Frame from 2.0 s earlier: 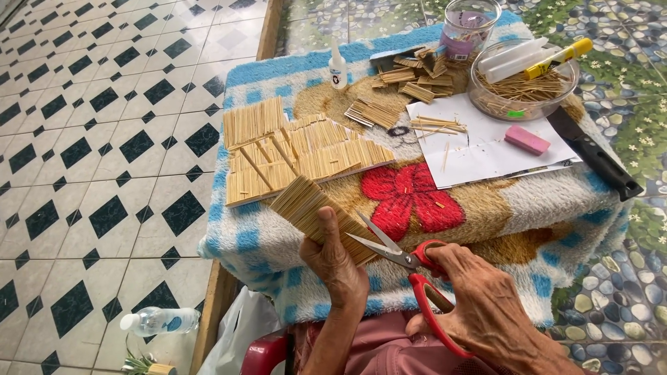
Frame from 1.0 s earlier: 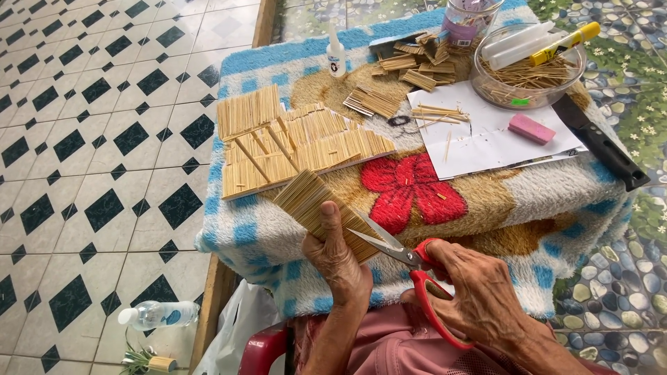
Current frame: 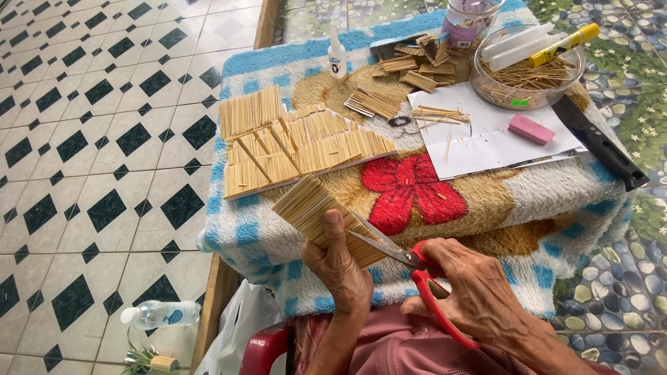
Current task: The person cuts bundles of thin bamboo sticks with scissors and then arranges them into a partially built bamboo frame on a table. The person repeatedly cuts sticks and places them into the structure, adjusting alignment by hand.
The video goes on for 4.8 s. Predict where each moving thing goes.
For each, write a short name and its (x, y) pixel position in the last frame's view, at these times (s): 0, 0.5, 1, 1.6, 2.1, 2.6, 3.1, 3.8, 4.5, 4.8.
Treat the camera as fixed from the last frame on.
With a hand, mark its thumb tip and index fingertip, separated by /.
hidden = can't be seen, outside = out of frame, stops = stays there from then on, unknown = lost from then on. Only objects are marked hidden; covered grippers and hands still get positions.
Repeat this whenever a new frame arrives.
red-handled scissors: (419, 268) (424, 270) (424, 269) (466, 144) (469, 137) stops
rectangular bamboo stick panel: (327, 221) (330, 223) (344, 226) (370, 220) (408, 243) (404, 219) (362, 201) (363, 203) (362, 133) (334, 117)
left hand: (334, 217)/(341, 218) (335, 222)/(344, 229) (347, 222)/(357, 244) (372, 220)/(368, 221) (428, 251)/(421, 247) (391, 243)/(382, 227) (335, 211)/(328, 211) (326, 218)/(325, 218) (238, 199)/(244, 194) (208, 176)/(215, 168)
right hand: (398, 308)/(422, 269) (400, 295)/(436, 282) (401, 295)/(429, 279) (466, 159)/(483, 153) (436, 178)/(422, 162) (428, 203)/(423, 199) (386, 199)/(381, 196) (379, 207)/(375, 196) (373, 140)/(380, 128) (342, 119)/(349, 110)

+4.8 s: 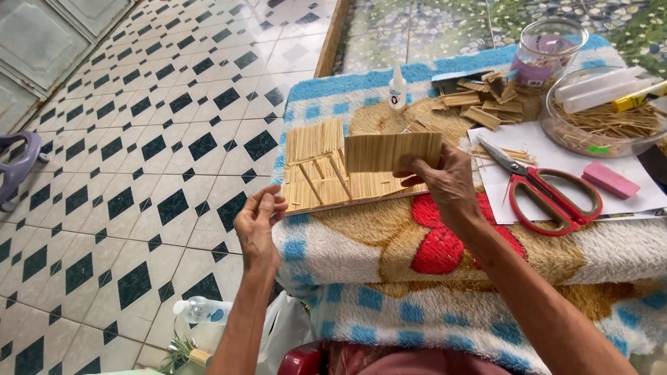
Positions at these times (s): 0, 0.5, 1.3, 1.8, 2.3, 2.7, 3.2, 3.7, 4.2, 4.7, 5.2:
rectangular bamboo stick panel: (393, 152) (376, 152) (353, 154) (346, 156) (343, 159) (339, 162) stops
left hand: (270, 195)/(276, 188) (280, 174)/(287, 167) (293, 165)/(298, 166) (299, 164)/(301, 168) (301, 168)/(301, 173) (300, 168)/(299, 177) (300, 169)/(299, 178) (312, 164)/(307, 176) stops
right hand: (401, 156)/(408, 146) (381, 154)/(390, 149) (361, 156)/(370, 149) (355, 158)/(365, 153) (348, 161)/(359, 160) (347, 163)/(355, 162) (349, 164)/(356, 164) (349, 166)/(356, 164) (347, 162)/(359, 166) stops

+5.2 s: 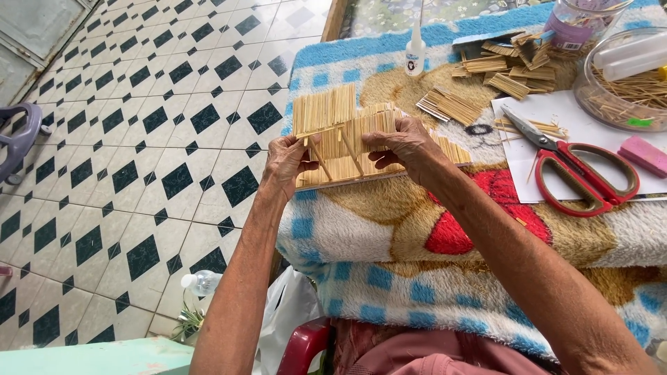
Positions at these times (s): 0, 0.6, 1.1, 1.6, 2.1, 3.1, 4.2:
right hand: (357, 136)/(374, 138) (359, 137)/(373, 139) (359, 137)/(374, 139) (361, 137)/(374, 138) (362, 138)/(374, 138) (363, 138)/(376, 138) (354, 118)/(368, 112)

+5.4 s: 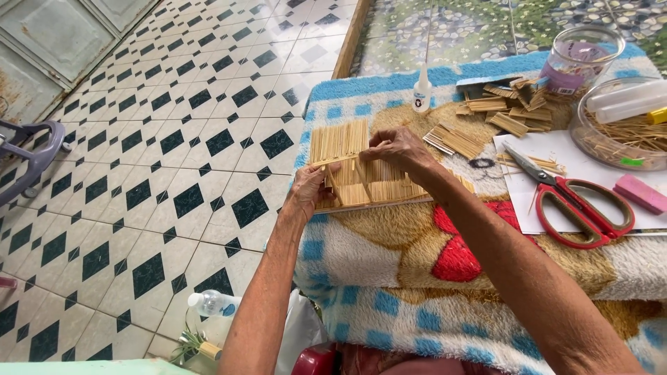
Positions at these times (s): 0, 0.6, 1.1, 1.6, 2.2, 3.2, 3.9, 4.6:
rectangular bamboo stick panel: (365, 170) (370, 165) (365, 168) (367, 165) (374, 162) stops
partially built bamboo stick model: (373, 177) (373, 177) (371, 176) (372, 175) (379, 173) (385, 170) stops
left hand: (342, 163)/(337, 168) (308, 163)/(324, 176) (288, 194)/(290, 189) (292, 192)/(297, 206) (304, 194)/(305, 204) (325, 162)/(338, 172) (344, 162)/(340, 168) (344, 159)/(341, 166)
right hand: (361, 155)/(367, 152) (414, 147)/(423, 141) (400, 208)/(404, 197) (409, 200)/(411, 193) (418, 191)/(419, 183) (425, 187)/(421, 183) stops

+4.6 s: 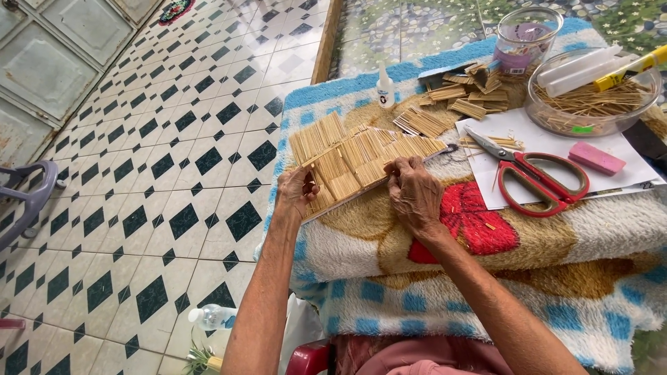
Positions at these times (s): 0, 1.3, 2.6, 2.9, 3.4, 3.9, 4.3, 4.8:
partially built bamboo stick model: (353, 166) (353, 166) (348, 164) (342, 168) stops
left hand: (315, 161)/(313, 168) (318, 160)/(314, 169) (267, 183)/(270, 183) (277, 187)/(284, 188) (288, 184)/(296, 186) (326, 196)/(309, 190) (324, 194)/(315, 197) (324, 195)/(317, 197)
right hand: (393, 176)/(388, 173) (393, 177)/(388, 173) (358, 132)/(357, 118) (334, 149)/(348, 140) (339, 148)/(349, 140) (342, 147)/(358, 138) (346, 151)/(360, 144) (339, 149)/(351, 148)

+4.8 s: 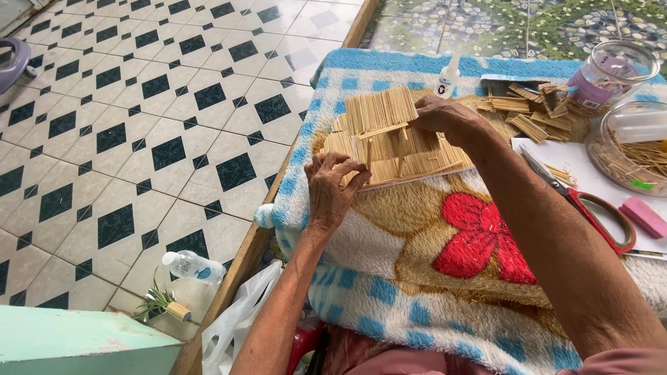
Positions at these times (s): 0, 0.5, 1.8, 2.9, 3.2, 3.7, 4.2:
partially built bamboo stick model: (393, 147) (393, 148) (396, 150) (411, 150) (412, 150) (411, 148) (407, 145)
left hand: (372, 173)/(362, 173) (372, 174)/(364, 174) (378, 175)/(366, 176) (365, 154)/(364, 154) (360, 154)/(359, 154) (354, 153)/(359, 155) (353, 152)/(355, 157)
right hand: (392, 128)/(402, 130) (388, 131)/(399, 129) (409, 126)/(417, 135) (436, 105)/(433, 97) (412, 106)/(407, 89) (411, 107)/(410, 89) (432, 132)/(445, 124)

